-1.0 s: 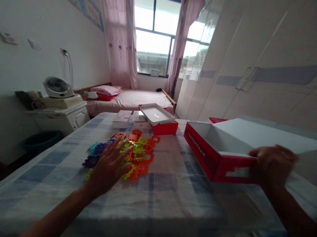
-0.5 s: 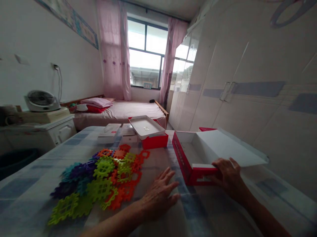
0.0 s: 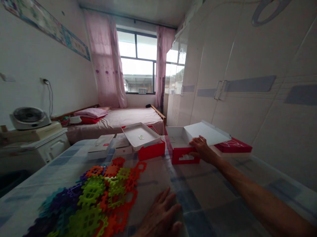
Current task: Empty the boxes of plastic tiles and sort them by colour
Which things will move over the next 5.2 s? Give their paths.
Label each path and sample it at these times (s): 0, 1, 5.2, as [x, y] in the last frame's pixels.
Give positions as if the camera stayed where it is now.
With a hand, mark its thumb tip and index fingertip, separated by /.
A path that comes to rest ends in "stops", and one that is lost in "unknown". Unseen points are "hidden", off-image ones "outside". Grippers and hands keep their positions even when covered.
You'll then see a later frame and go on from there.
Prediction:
red box lid with flower drawing: [233, 144] [233, 144] [266, 190]
left hand: [179, 226]/[181, 207] [175, 225]/[179, 208] [264, 209]/[242, 182]
right hand: [190, 151]/[189, 145] [204, 145]/[200, 139] [315, 223]/[303, 209]

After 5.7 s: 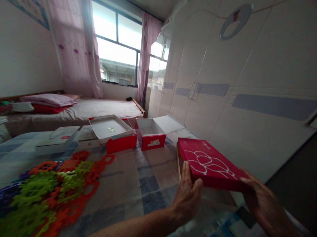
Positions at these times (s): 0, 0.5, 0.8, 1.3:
red box lid with flower drawing: [211, 163] [232, 136] [217, 140] [189, 135]
left hand: [200, 179]/[186, 162] [190, 178]/[184, 160] [171, 180]/[169, 169] [165, 184]/[166, 175]
right hand: [240, 177]/[237, 169] [250, 158]/[255, 140] [222, 153]/[210, 144] [182, 140]/[176, 137]

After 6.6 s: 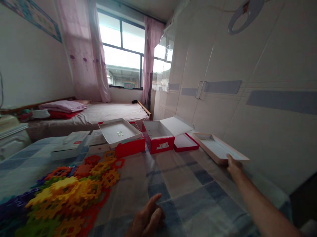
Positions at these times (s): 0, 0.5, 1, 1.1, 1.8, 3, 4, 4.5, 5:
shallow beige box base: [219, 148] [211, 145] [202, 141] stops
pile of mixed-colour plastic tiles: [62, 197] [62, 197] [62, 197] [62, 197] [62, 208] [85, 203] [97, 203] [98, 210] [102, 209]
left hand: [158, 207]/[162, 196] [162, 213]/[166, 198] [111, 196]/[123, 183] [79, 187]/[92, 176] [20, 202]/[13, 193] [124, 184]/[125, 165] [111, 164]/[110, 156] [122, 158]/[125, 156] [116, 162]/[114, 162]

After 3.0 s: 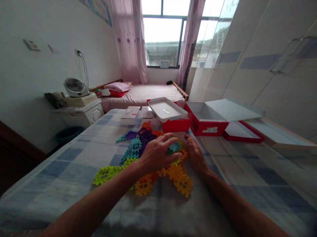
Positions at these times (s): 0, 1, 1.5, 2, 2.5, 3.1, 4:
pile of mixed-colour plastic tiles: [149, 158] [154, 161] [156, 166] [157, 166] [156, 169] [158, 166] [158, 167]
left hand: [180, 154]/[178, 139] [161, 135]/[158, 129] [172, 133]/[173, 131] [164, 135]/[162, 135] [162, 137]/[164, 132] [142, 180]/[135, 152] [201, 199]/[204, 174]
right hand: [189, 138]/[184, 134] [181, 142]/[178, 136] [184, 140]/[180, 136] [183, 141]/[180, 136] [184, 141]/[180, 137] [183, 141]/[179, 137] [191, 136]/[186, 132]

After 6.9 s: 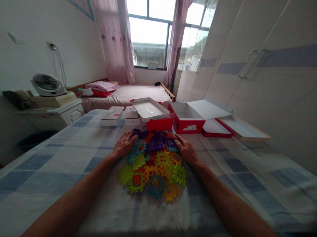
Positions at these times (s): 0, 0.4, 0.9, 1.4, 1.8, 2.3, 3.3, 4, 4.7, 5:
pile of mixed-colour plastic tiles: [154, 163] [154, 168] stops
small bunch of orange plastic tiles: hidden [173, 140] [184, 141] [172, 141] [175, 141] [180, 137] [169, 148] [224, 143] [224, 148] [224, 148]
left hand: [136, 136]/[136, 131] [145, 139]/[147, 136] [143, 140]/[146, 144] [143, 140]/[146, 146] [143, 140]/[147, 146] [143, 141]/[147, 146] [144, 141]/[145, 148] [143, 141]/[148, 144] [145, 143]/[147, 140] [154, 162]/[155, 141]
right hand: [176, 139]/[174, 134] [178, 144]/[175, 138] [186, 136]/[184, 139] [175, 140]/[176, 136] [180, 142]/[180, 137] [183, 137]/[180, 136] [172, 148]/[173, 146] [226, 138]/[226, 138] [164, 149]/[164, 139] [170, 147]/[167, 135]

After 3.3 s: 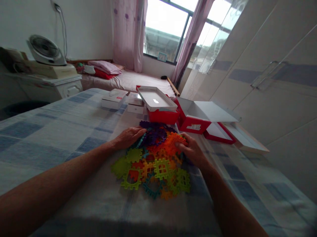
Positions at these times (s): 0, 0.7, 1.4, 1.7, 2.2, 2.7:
small bunch of orange plastic tiles: [175, 142] [227, 149] [231, 153] stops
left hand: [147, 131]/[145, 138] [146, 131]/[149, 135] [147, 133]/[149, 131] [154, 154]/[158, 133] [149, 133]/[150, 127] [149, 133]/[151, 128]
right hand: [176, 144]/[176, 142] [229, 144]/[229, 144] [165, 142]/[167, 134] [173, 142]/[172, 130] [158, 151]/[155, 134] [159, 151]/[154, 133]

